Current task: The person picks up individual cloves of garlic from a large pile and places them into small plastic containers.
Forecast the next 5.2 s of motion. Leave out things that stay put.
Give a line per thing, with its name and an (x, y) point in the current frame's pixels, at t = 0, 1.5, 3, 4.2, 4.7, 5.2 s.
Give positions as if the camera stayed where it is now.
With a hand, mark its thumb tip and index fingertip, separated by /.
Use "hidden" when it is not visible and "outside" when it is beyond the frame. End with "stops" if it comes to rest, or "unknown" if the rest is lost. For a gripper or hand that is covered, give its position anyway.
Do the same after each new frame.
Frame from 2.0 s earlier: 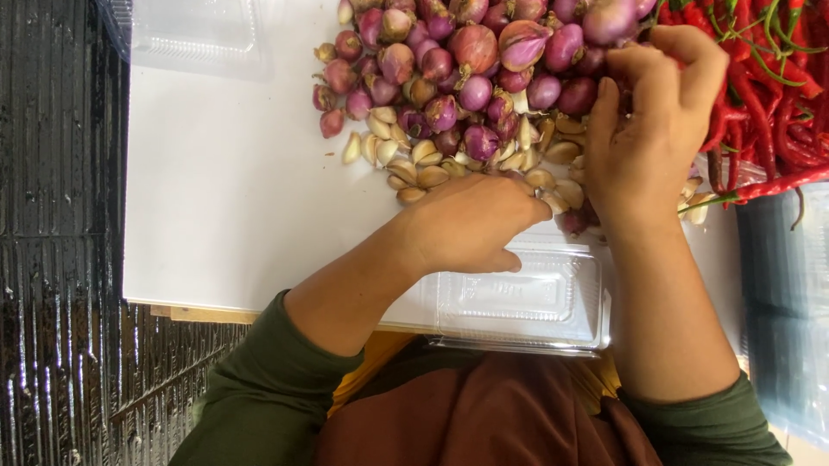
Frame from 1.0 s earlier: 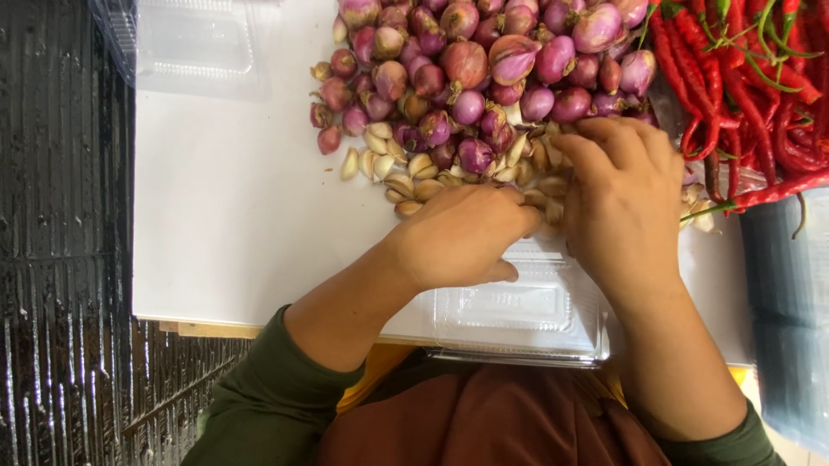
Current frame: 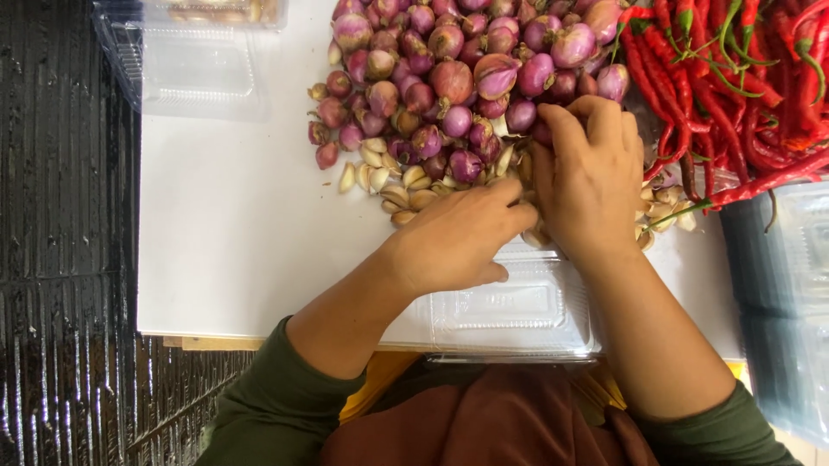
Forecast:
left hand: (495, 271)/(514, 235) (496, 276)/(512, 235) (497, 270)/(510, 233) (497, 273)/(511, 214) (501, 269)/(500, 212) (501, 264)/(512, 211)
right hand: (540, 141)/(549, 105) (580, 146)/(575, 136) (578, 174)/(546, 150) (525, 114)/(522, 124) (518, 171)/(517, 159) (564, 143)/(542, 121)

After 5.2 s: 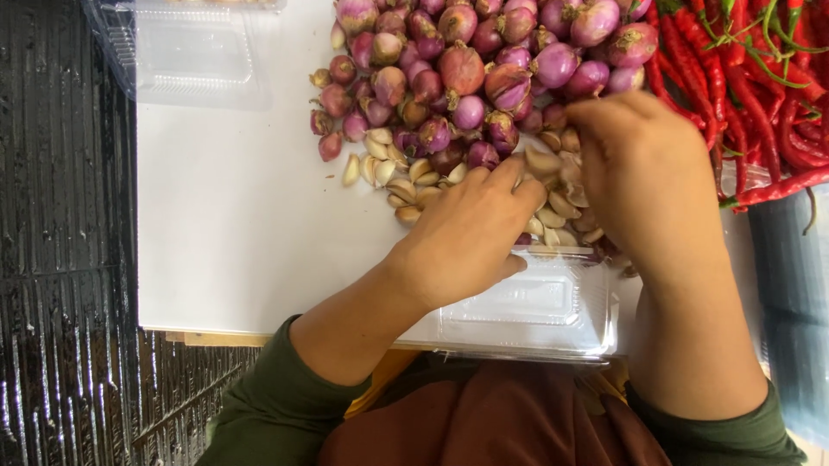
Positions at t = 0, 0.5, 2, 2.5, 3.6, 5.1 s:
left hand: (512, 263)/(525, 207) (510, 266)/(521, 207) (517, 266)/(528, 212) (506, 278)/(521, 221) (497, 274)/(502, 248) (498, 263)/(498, 247)
right hand: (583, 136)/(561, 111) (560, 165)/(549, 148) (666, 218)/(642, 169) (647, 321)/(658, 306) (622, 242)/(617, 215) (613, 157)/(609, 154)

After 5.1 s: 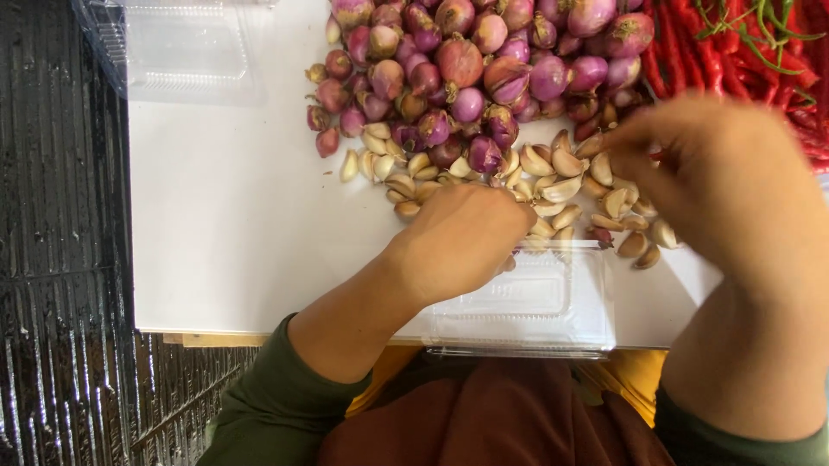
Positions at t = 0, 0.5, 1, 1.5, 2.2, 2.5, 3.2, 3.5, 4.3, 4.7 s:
clear plastic clamshell container: (518, 296) (518, 296) (518, 296) (504, 322) (506, 312) (508, 304) stops
small purple shallot: (510, 246) (510, 246) (510, 246) (505, 248) (497, 250) (516, 228) hidden hidden hidden hidden
small dark red shallot: (600, 236) (596, 236) (613, 59) hidden hidden hidden hidden hidden hidden hidden
left hand: (499, 256)/(498, 240) (497, 265)/(492, 244) (487, 267)/(493, 243) (477, 299)/(467, 277) (484, 283)/(467, 257) (484, 272)/(460, 261) (476, 264)/(452, 252) (453, 248)/(465, 258) stops
right hand: (612, 147)/(608, 144) (604, 243)/(596, 230) (617, 99)/(618, 63) (532, 252)/(517, 255) (507, 262)/(503, 244) (525, 235)/(519, 231) (553, 205)/(560, 176) (542, 293)/(527, 272) (538, 257)/(528, 243) (533, 239)/(543, 227)

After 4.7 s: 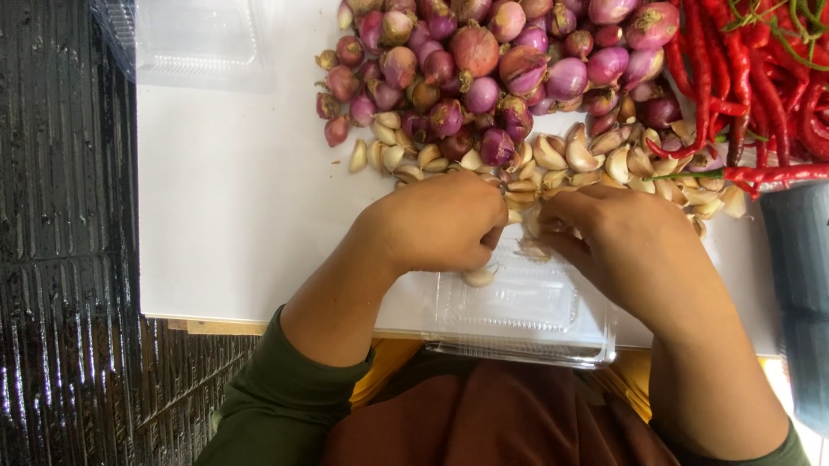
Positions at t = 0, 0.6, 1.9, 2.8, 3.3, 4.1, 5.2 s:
left hand: (466, 244)/(476, 253) (470, 242)/(474, 248) (500, 244)/(506, 232) (506, 230)/(516, 220) (497, 233)/(501, 228) (473, 242)/(480, 222) (483, 244)/(487, 220)
right hand: (545, 235)/(556, 222) (536, 227)/(546, 209) (535, 298)/(523, 282) (585, 174)/(586, 153) (562, 257)/(550, 248) (467, 291)/(477, 294) (568, 231)/(552, 223)

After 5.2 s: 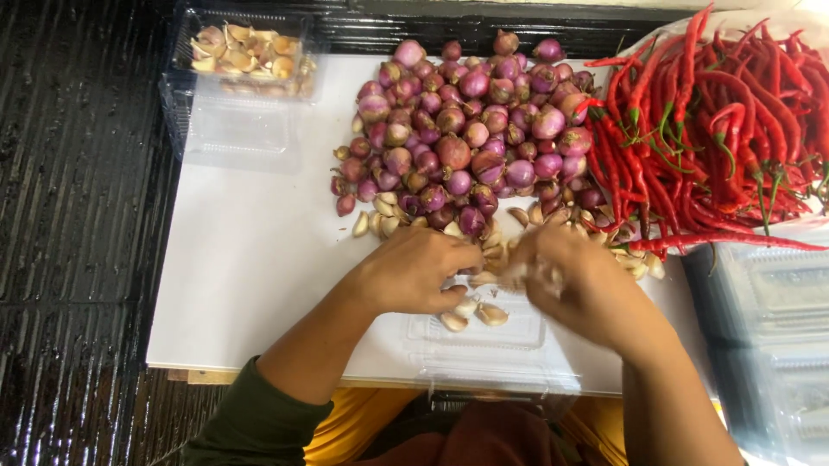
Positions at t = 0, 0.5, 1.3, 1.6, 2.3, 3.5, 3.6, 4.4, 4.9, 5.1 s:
clear plastic clamshell container: (484, 337) (493, 341) (506, 343) stops
cream garlic clove: (452, 320) (452, 320) (465, 310) (460, 306) (455, 300) stops
left hand: (462, 296)/(464, 276) (471, 287)/(470, 276) (459, 323)/(463, 296) (455, 321)/(461, 296) (444, 316)/(462, 312) (443, 316)/(465, 320) (443, 316)/(465, 320) (443, 313)/(457, 312) (458, 322)/(464, 318) (464, 323)/(465, 318)
right hand: (526, 283)/(513, 276) (530, 333)/(509, 331) (533, 335)/(523, 329) (497, 344)/(488, 338) (506, 268)/(502, 261) (508, 316)/(509, 313) (506, 315)/(506, 311) (445, 258)/(439, 264) (431, 251)/(434, 248) (440, 259)/(439, 251)

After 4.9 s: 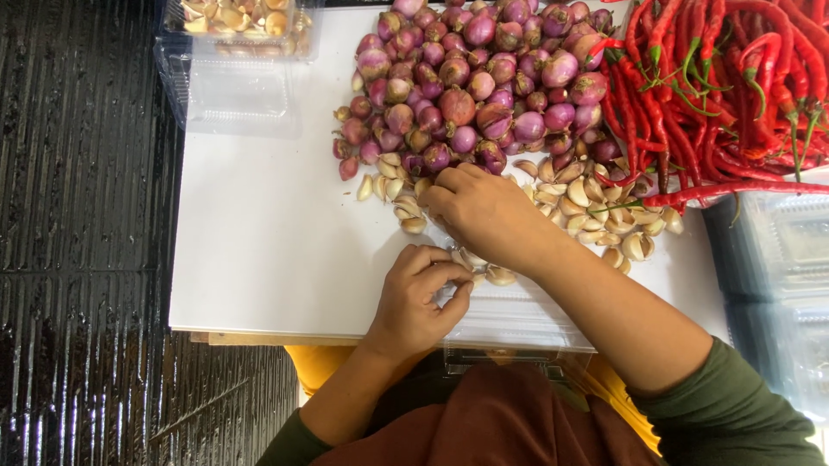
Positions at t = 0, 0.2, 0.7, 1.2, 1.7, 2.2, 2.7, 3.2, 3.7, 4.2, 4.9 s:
clear plastic clamshell container: (510, 303) (512, 303) (509, 299) (512, 296) (511, 303) (510, 298) (510, 296) (517, 292) (526, 291) (525, 293) (513, 288)
left hand: (464, 282)/(470, 277) (471, 282)/(472, 277) (472, 281)/(469, 277) (473, 285)/(474, 281) (471, 298)/(471, 297) (467, 293)/(468, 293) (467, 285)/(469, 282) (470, 285)/(473, 280) (480, 282)/(481, 267) (479, 284)/(481, 269) (460, 277)/(469, 267)
right hand: (436, 211)/(440, 208) (445, 218)/(444, 210) (497, 301)/(495, 298) (530, 212)/(520, 213) (494, 234)/(489, 238) (510, 230)/(510, 221) (528, 292)/(523, 285) (530, 288)/(524, 277) (531, 277)/(528, 277) (531, 276)/(527, 275) (523, 283)/(523, 273)

